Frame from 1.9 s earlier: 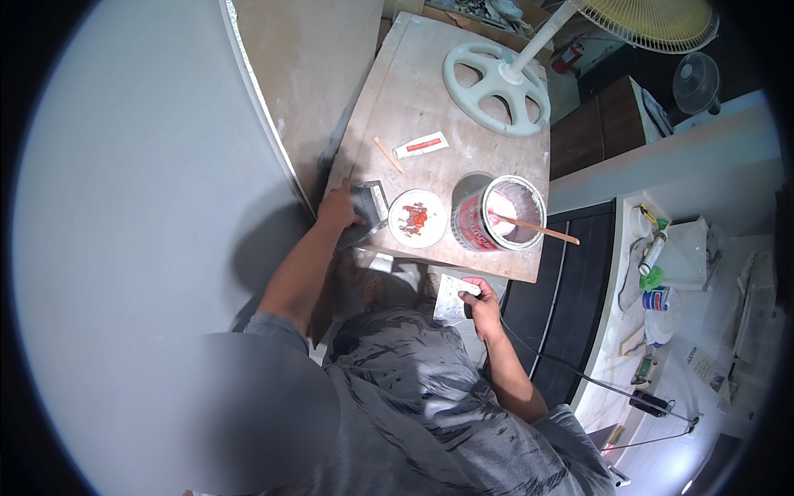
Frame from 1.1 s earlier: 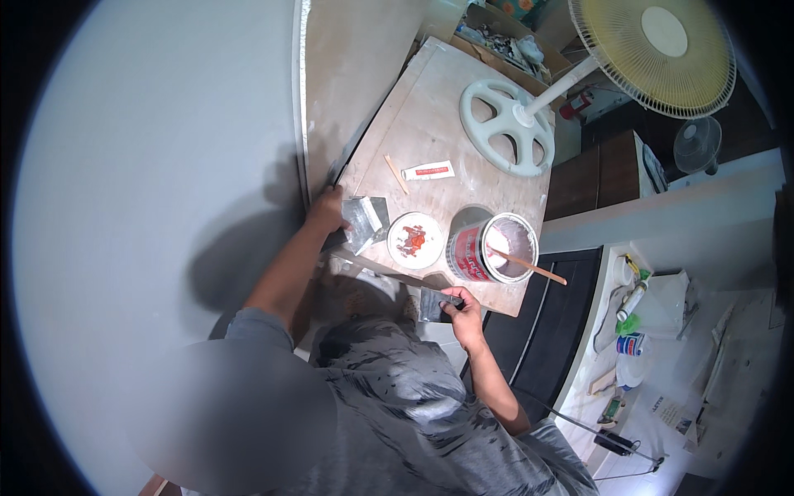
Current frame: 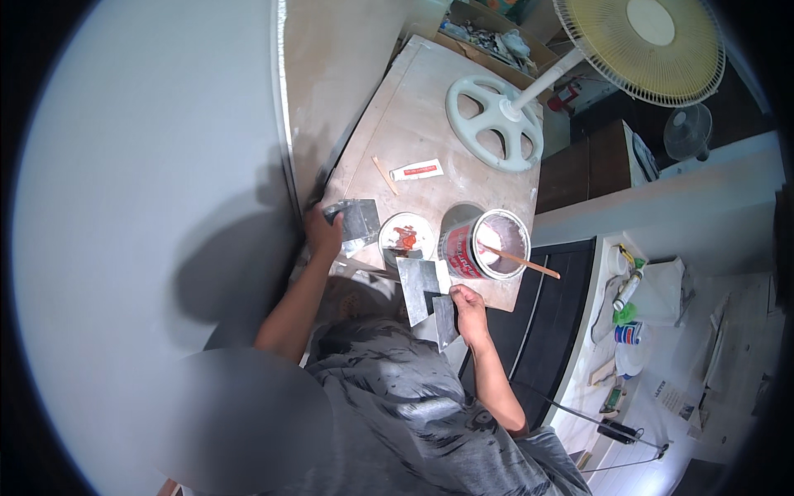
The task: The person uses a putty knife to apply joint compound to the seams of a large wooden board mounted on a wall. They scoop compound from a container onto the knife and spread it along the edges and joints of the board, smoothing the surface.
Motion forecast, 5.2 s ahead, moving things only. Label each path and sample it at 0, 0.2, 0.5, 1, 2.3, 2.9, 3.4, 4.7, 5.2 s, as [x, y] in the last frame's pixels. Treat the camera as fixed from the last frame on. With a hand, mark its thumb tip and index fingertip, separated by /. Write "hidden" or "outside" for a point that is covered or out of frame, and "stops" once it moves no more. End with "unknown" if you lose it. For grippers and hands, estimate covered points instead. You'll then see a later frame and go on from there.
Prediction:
black-handled putty knife: [444, 319] [450, 319] [450, 306] hidden [566, 308] [604, 291] [599, 301] [573, 330] [608, 306]
wide scraper with white grip: [421, 285] [428, 282] [433, 257] [412, 278] [529, 299] [562, 276] [541, 288] [538, 326] [572, 297]
left hand: [337, 215]/[322, 205] [345, 228]/[325, 214] [349, 224]/[336, 213] [402, 262]/[440, 237] [538, 297]/[535, 292] [567, 303]/[553, 259] [546, 309]/[543, 293] [548, 345]/[554, 331] [581, 316]/[573, 269]
right hand: [454, 289]/[446, 297] [459, 290]/[451, 297] [465, 270]/[455, 278] [440, 276]/[426, 277] [579, 295]/[567, 287] [620, 282]/[614, 262] [605, 295]/[605, 271] [576, 330]/[574, 313] [624, 299]/[617, 282]

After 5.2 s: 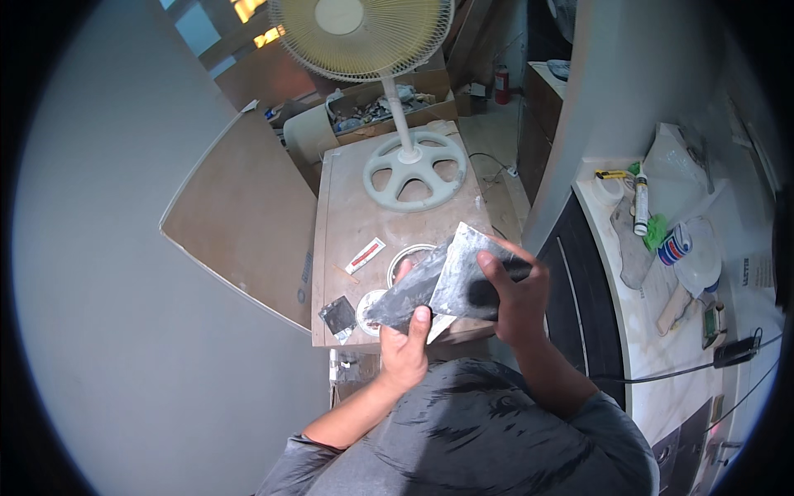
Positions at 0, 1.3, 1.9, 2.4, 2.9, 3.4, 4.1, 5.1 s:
black-handled putty knife: [475, 275] [476, 290] [495, 293] [563, 252] [586, 270] [599, 247] [563, 242] [476, 332]
wide scraper with white grip: [411, 294] [428, 304] [457, 309] [533, 259] [540, 235] [528, 251] [509, 286] [332, 317]
left hand: [427, 306]/[408, 268] [453, 319]/[456, 313] [465, 327]/[472, 309] [503, 256]/[504, 248] [511, 233]/[511, 247] [514, 252]/[521, 264] [500, 280]/[495, 302] [328, 318]/[317, 303]
right hand: [482, 256]/[481, 242] [469, 282]/[463, 261] [499, 283]/[492, 268] [569, 272]/[572, 249] [581, 285]/[581, 260] [588, 272]/[596, 243] [569, 255]/[568, 237] [491, 329]/[485, 306]

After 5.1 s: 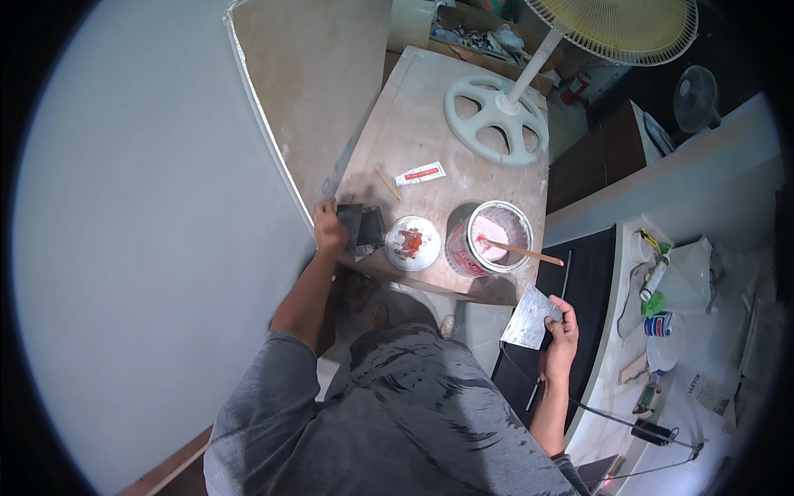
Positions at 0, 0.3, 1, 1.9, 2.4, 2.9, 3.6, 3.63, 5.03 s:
black-handled putty knife: [532, 319] [516, 336] [517, 328] [518, 317] [582, 307] [589, 345] [628, 276] [627, 275] [557, 306]
dark rectangular scraper blade: hidden hidden [374, 226] [361, 207] [542, 318] [594, 292] [604, 251] [602, 243] [433, 267]
left hand: [340, 222]/[335, 200] [368, 244]/[369, 210] [375, 233]/[375, 202] [348, 191]/[357, 187] [547, 304]/[549, 311] [613, 278]/[608, 288] [607, 241]/[587, 254] [603, 236]/[588, 249] [422, 261]/[418, 261]
right hand: [548, 323]/[551, 299] [531, 343]/[537, 320] [532, 335]/[538, 310] [534, 318]/[540, 302] [592, 285]/[573, 277] [608, 313]/[601, 313] [629, 275]/[634, 274] [629, 274]/[633, 271] [555, 286]/[556, 280]

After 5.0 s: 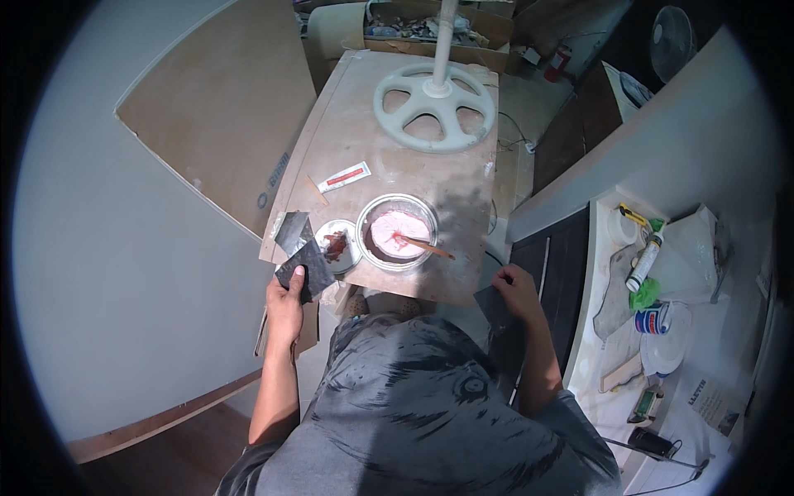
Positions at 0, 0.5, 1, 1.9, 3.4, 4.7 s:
black-handled putty knife: [496, 304] [427, 273] [437, 255] [418, 269] hidden [448, 293]
dark rectangular scraper blade: [305, 272] [304, 273] [287, 271] [283, 261] [380, 215] [350, 225]
long wooden stir stick: [424, 246] [399, 230] [403, 223] [395, 229] [449, 254] [407, 237]
left hand: [298, 266]/[304, 266] [287, 262]/[297, 266] [274, 262]/[285, 264] [274, 250]/[285, 252] [365, 201]/[381, 204] [339, 213]/[342, 226]
right hand: [491, 280]/[494, 274] [398, 231]/[405, 233] [410, 216]/[418, 223] [406, 223]/[417, 228] [505, 276]/[496, 264] [441, 236]/[445, 245]

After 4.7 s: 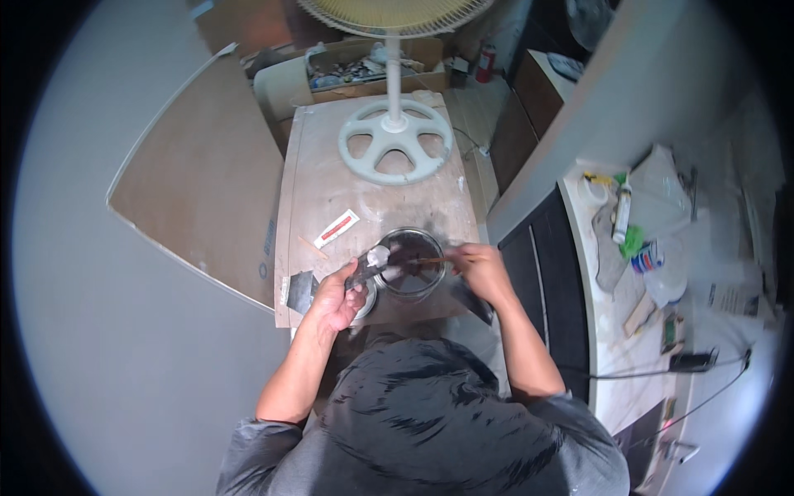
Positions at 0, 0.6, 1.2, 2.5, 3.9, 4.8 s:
black-handled putty knife: [473, 299] [506, 286] [429, 256] [378, 244] [347, 245] [322, 295]
dark rectangular scraper blade: [367, 267] [372, 241] [369, 242] [320, 257] [275, 292] [244, 288]
long wooden stir stick: [428, 260] [447, 259] stops
left hand: [354, 258]/[361, 270] [359, 232]/[368, 241] [348, 217]/[365, 235] [285, 262]/[322, 252] [248, 294]/[281, 283] [222, 310]/[241, 275]
right hand: [452, 252]/[456, 259] [512, 285]/[511, 269] [441, 251]/[427, 226] [372, 276]/[367, 258] [361, 246]/[360, 222] [331, 288]/[330, 261]

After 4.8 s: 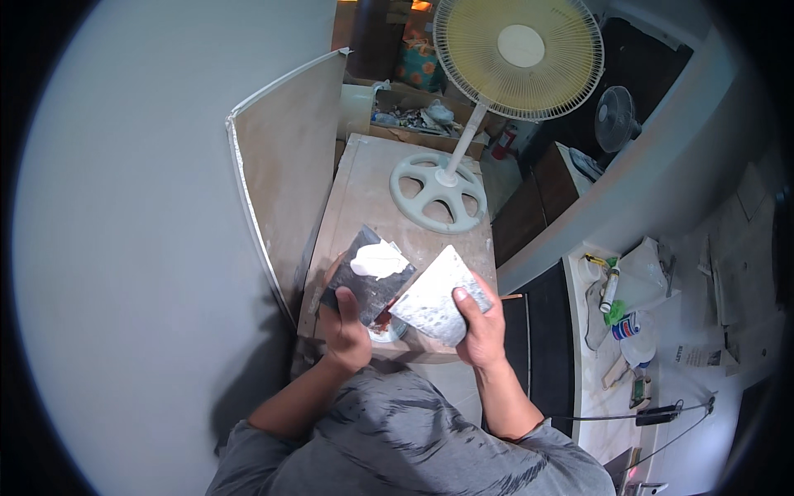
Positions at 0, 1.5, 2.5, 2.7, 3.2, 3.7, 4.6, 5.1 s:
black-handled putty knife: [442, 298] [448, 301] [397, 337] [396, 335] [390, 333] [390, 333] [406, 313] [396, 284]
dark rectangular scraper blade: [368, 274] [387, 300] [320, 325] [317, 323] [311, 322] [311, 322] [364, 316] [344, 369]
left hand: [343, 289]/[356, 263] [368, 296]/[390, 293] [299, 316]/[319, 318] [297, 316]/[317, 319] [292, 315]/[312, 317] [292, 315]/[313, 317] [352, 305]/[369, 303] [320, 364]/[337, 347]
right hand: [462, 291]/[453, 271] [436, 316]/[457, 282] [412, 350]/[403, 336] [409, 344]/[404, 332] [398, 339]/[398, 327] [400, 340]/[397, 331] [435, 331]/[413, 314] [405, 283]/[392, 276]

